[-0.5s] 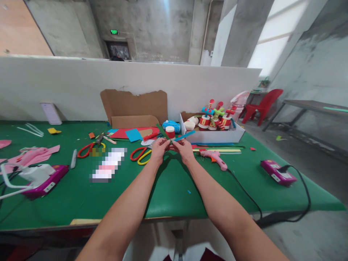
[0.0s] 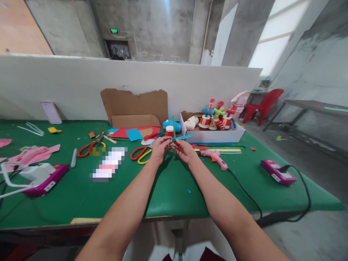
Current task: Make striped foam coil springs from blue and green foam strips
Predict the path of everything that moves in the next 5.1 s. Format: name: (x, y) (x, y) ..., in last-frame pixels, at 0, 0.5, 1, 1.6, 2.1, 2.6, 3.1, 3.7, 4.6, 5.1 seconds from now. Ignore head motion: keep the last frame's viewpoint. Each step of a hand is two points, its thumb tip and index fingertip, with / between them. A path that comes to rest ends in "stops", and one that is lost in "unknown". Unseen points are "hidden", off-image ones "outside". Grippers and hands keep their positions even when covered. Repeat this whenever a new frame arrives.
blue and green foam strips: (175, 138) (176, 140) (177, 141) (189, 136) (181, 136) (178, 137) (176, 138) (172, 139) stops
right hand: (174, 139)/(176, 140) (175, 139)/(178, 141) (177, 140)/(180, 141) (188, 135)/(186, 137) (179, 138)/(182, 139) (177, 139)/(180, 140) (174, 140)/(177, 141) (174, 141)/(175, 140) stops

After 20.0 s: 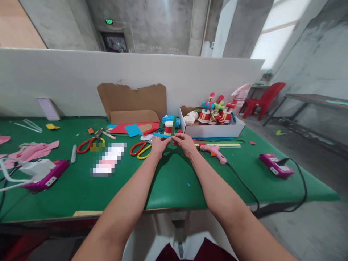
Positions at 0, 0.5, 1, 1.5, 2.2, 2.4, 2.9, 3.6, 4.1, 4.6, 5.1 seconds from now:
left hand: (174, 137)/(171, 140) (174, 137)/(172, 139) (174, 136)/(171, 141) (174, 136)/(170, 140) (167, 132)/(164, 134) (165, 131)/(162, 134) (166, 132)/(163, 134) (173, 135)/(170, 138) stops
right hand: (171, 136)/(173, 136) (172, 136)/(174, 137) (171, 137)/(173, 136) (171, 137)/(173, 137) (173, 135)/(177, 137) (174, 135)/(178, 137) (176, 134)/(179, 135) (171, 135)/(174, 137) (173, 133)/(175, 136) (185, 125)/(186, 131) (172, 135)/(175, 136)

